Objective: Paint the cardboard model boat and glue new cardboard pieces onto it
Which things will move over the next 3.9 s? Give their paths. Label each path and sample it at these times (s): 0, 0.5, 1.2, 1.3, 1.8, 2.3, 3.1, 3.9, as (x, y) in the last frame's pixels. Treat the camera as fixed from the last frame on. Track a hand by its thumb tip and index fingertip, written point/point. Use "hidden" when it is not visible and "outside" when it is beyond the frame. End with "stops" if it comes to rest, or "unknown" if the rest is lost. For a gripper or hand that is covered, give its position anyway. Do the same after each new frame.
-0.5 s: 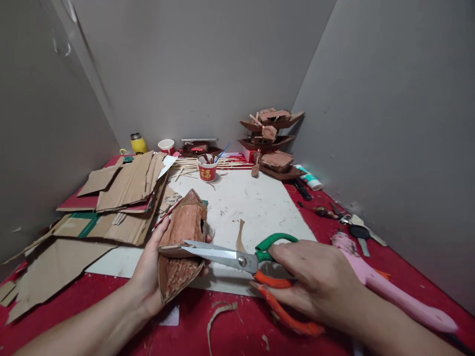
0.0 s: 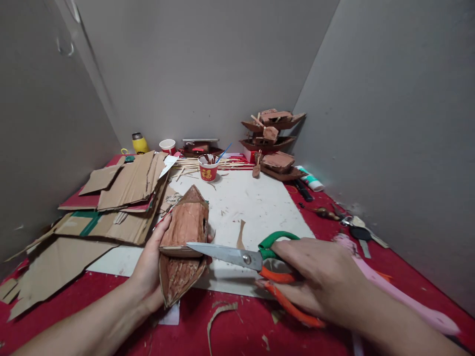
brown cardboard model boat: (184, 242) (186, 244) (186, 247) (186, 247) (191, 250) (181, 241) (215, 268) (224, 274)
scissors with green and orange handles: (254, 261) (267, 239) (255, 265) (253, 263) (250, 263) (262, 223) (277, 248) (277, 248)
left hand: (175, 220)/(201, 222) (173, 220)/(195, 218) (176, 219)/(200, 222) (176, 220)/(203, 223) (181, 224)/(207, 228) (169, 215)/(198, 218) (209, 243)/(220, 237) (217, 248)/(224, 238)
right hand: (259, 273)/(287, 276) (265, 255)/(281, 250) (261, 270)/(273, 258) (260, 269)/(272, 257) (258, 273)/(271, 259) (264, 237)/(275, 233) (236, 323)/(239, 228) (235, 312)/(234, 225)

